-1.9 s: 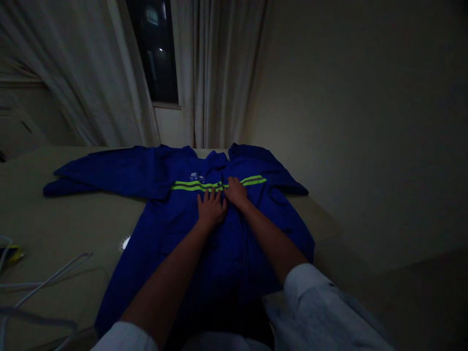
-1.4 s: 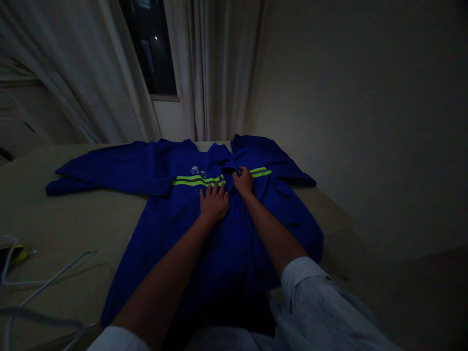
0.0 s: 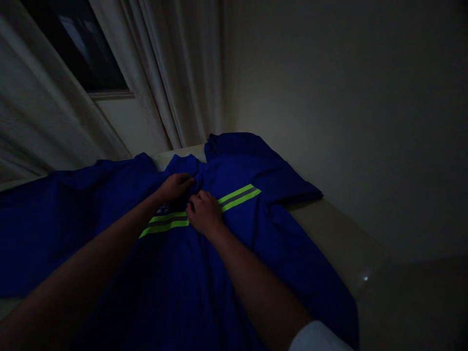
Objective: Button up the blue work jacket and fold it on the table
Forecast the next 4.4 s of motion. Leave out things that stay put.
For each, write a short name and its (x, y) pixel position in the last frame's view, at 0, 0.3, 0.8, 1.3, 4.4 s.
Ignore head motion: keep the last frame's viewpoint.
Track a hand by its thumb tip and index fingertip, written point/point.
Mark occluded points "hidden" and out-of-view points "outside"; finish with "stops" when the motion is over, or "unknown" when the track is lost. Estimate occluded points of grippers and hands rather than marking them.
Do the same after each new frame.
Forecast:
left hand: (195, 180)/(191, 183) (181, 163)/(174, 160) (166, 154)/(167, 161) unknown
right hand: (188, 203)/(190, 203) (183, 208)/(184, 203) (190, 206)/(190, 187) (189, 204)/(189, 203) (266, 169)/(281, 159)

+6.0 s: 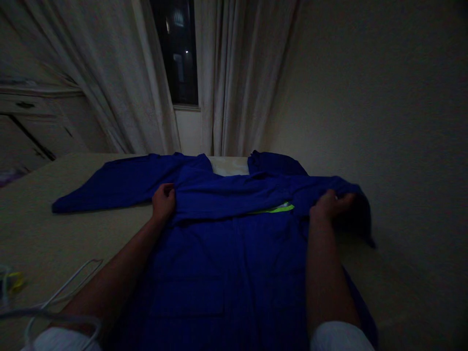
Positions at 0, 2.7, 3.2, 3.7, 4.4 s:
blue work jacket with reflective stripes: (238, 249) (212, 201) (213, 221) (206, 306) (303, 199)
left hand: (173, 189)/(174, 185) (95, 192)/(86, 178) (120, 274)/(113, 274) (86, 291)/(102, 287) (261, 264)/(250, 243)
right hand: (320, 182)/(324, 174) (319, 169)/(311, 168) (295, 253)/(297, 235) (311, 276)/(306, 263) (327, 106)/(327, 113)

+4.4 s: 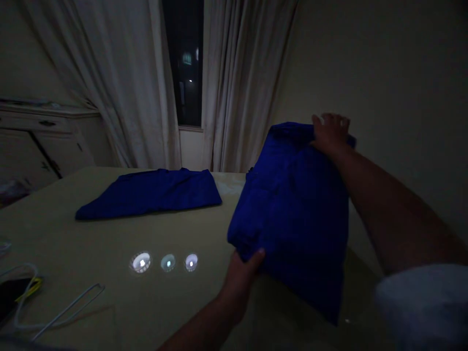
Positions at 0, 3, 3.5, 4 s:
blue work jacket with reflective stripes: (154, 192) (213, 277) (216, 281) (217, 282)
right hand: (305, 139)/(307, 144) outside outside outside

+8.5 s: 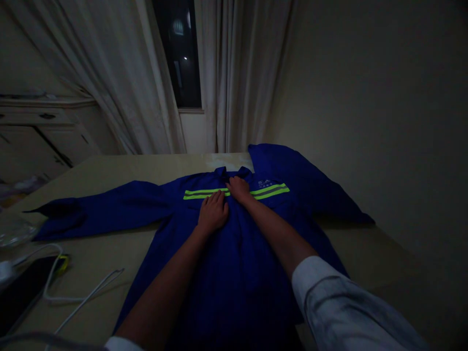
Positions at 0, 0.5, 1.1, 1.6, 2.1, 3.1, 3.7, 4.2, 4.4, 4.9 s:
right hand: (227, 183)/(230, 183) (228, 186)/(229, 185) (232, 184)/(230, 182) (231, 183)/(229, 181) (231, 184)/(228, 184) (231, 192)/(233, 186) (231, 190)/(232, 188) (232, 185)/(232, 185) (230, 193)/(230, 193) outside

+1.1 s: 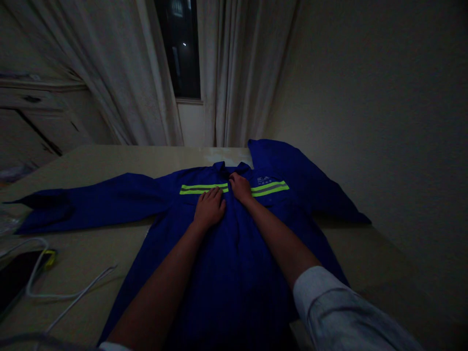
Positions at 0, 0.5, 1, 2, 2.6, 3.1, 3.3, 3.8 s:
right hand: (230, 180)/(228, 178) (229, 179)/(227, 177) (229, 180)/(226, 180) (230, 188)/(231, 182) (229, 186)/(230, 184) (230, 181)/(231, 181) (229, 189)/(229, 189) outside

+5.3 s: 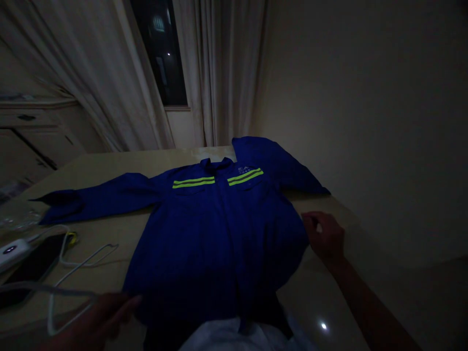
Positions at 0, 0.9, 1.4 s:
blue work jacket with reflective stripes: (218, 234) (221, 228) (223, 226)
right hand: (305, 217)/(305, 221) (217, 166)/(214, 166) (217, 167)/(218, 165)

